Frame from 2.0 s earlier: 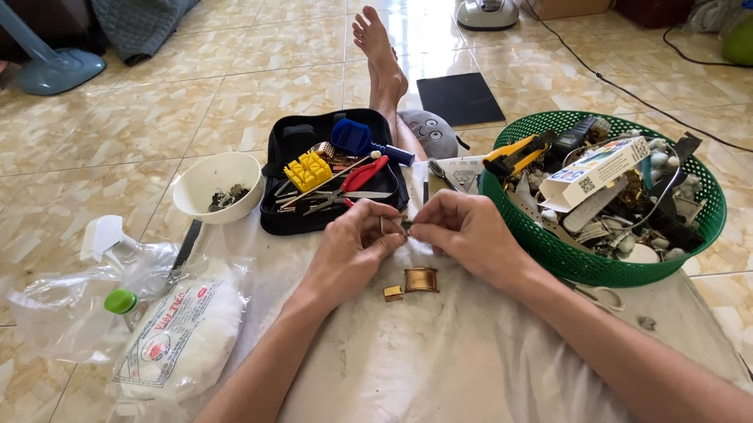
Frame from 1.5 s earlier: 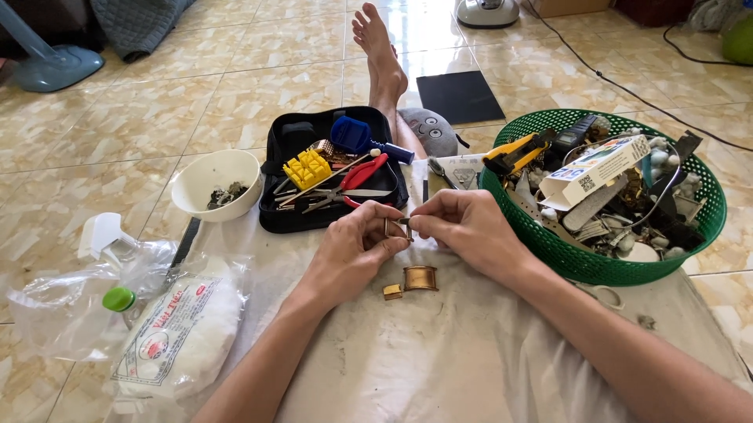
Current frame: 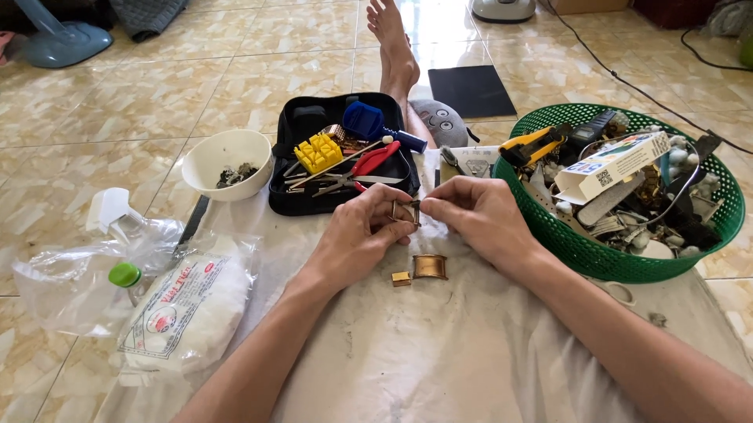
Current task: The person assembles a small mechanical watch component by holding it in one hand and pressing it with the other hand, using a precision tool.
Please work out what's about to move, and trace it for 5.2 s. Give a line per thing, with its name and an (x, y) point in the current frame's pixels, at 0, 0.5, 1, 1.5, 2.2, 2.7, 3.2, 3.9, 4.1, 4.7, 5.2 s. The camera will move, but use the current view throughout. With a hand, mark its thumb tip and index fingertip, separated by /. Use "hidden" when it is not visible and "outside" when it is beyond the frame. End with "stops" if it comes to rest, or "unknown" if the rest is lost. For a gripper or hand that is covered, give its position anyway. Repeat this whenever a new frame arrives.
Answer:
small dark cleaning piece: (415, 204) (416, 203) (418, 212) (419, 214) stops
right hand: (428, 208)/(426, 202) (426, 209)/(426, 205) (429, 219)/(430, 213) (430, 220)/(424, 215) (431, 224)/(427, 219) (432, 229)/(428, 225) (430, 226)/(425, 223) (432, 219)/(427, 214) stops

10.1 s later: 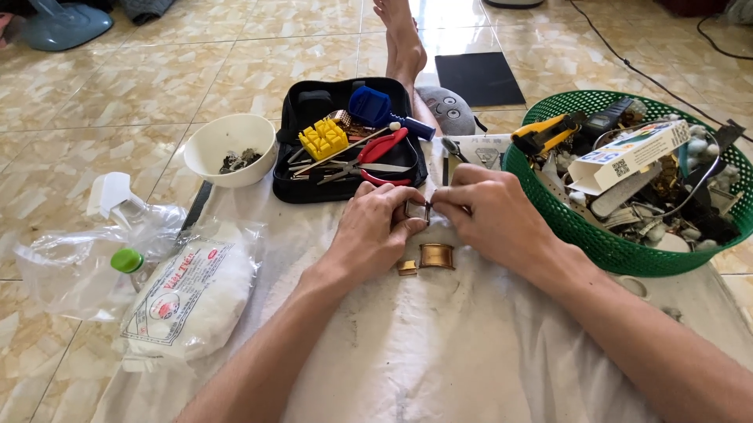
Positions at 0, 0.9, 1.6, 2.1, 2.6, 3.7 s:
small dark cleaning piece: (428, 206) (429, 205) (433, 206) (433, 215) (432, 218) (435, 191)
right hand: (439, 209)/(430, 203) (439, 209)/(429, 205) (449, 208)/(441, 203) (451, 208)/(441, 208) (444, 209)/(432, 214) (449, 198)/(445, 194)

